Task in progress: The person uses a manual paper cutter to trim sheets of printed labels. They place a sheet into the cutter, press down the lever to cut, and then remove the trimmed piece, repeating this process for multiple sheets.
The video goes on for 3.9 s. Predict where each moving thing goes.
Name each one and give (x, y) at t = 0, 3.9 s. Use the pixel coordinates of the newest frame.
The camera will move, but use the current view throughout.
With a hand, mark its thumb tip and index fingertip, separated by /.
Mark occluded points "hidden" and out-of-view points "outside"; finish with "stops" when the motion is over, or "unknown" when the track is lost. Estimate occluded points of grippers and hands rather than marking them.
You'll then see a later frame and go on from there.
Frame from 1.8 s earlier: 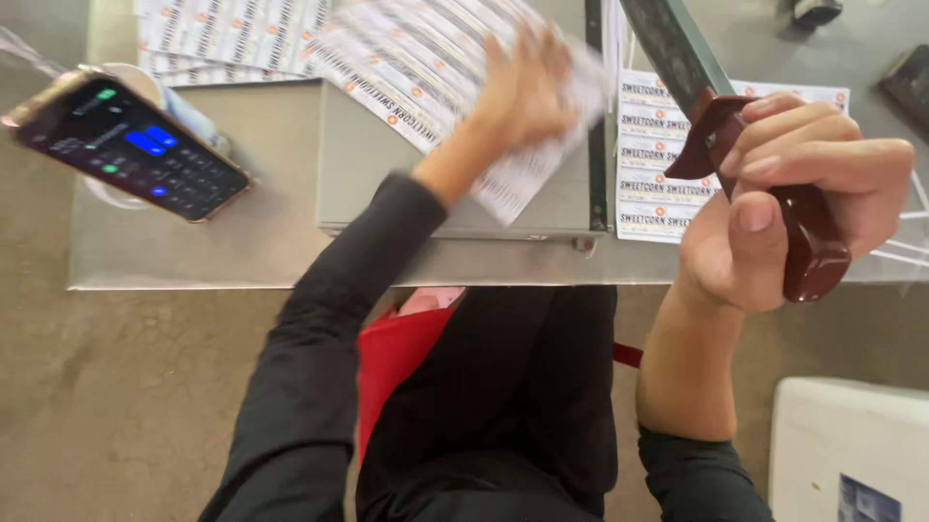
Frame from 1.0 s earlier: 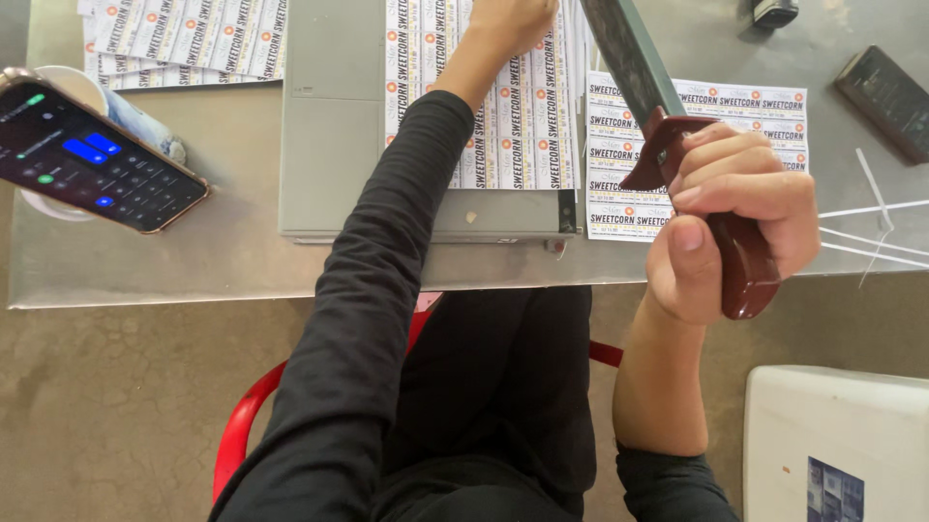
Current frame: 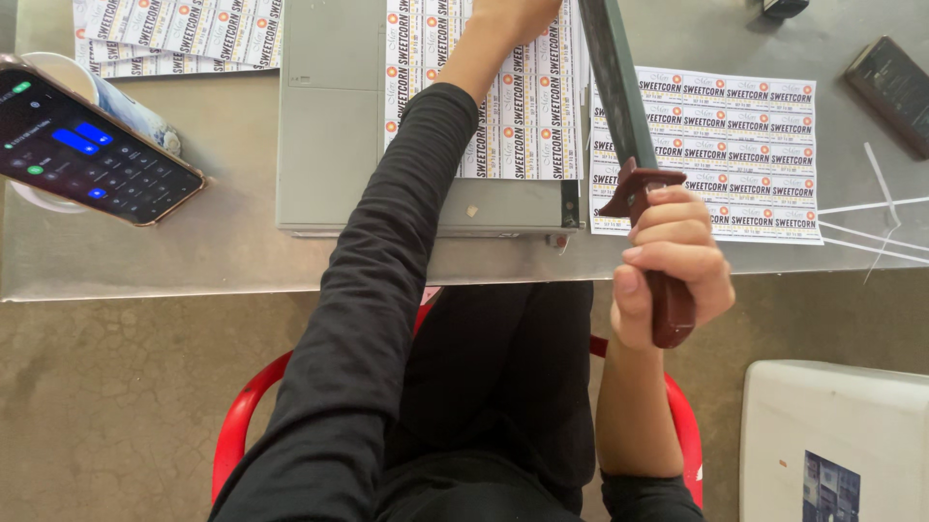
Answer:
paper cutter lever with dark red handle: (639, 181) (669, 161)
sweetcorn label sheet: (486, 73) outside
left hand: (548, 1)/(544, 9) outside
right hand: (622, 268)/(641, 252) (649, 225)/(700, 170)

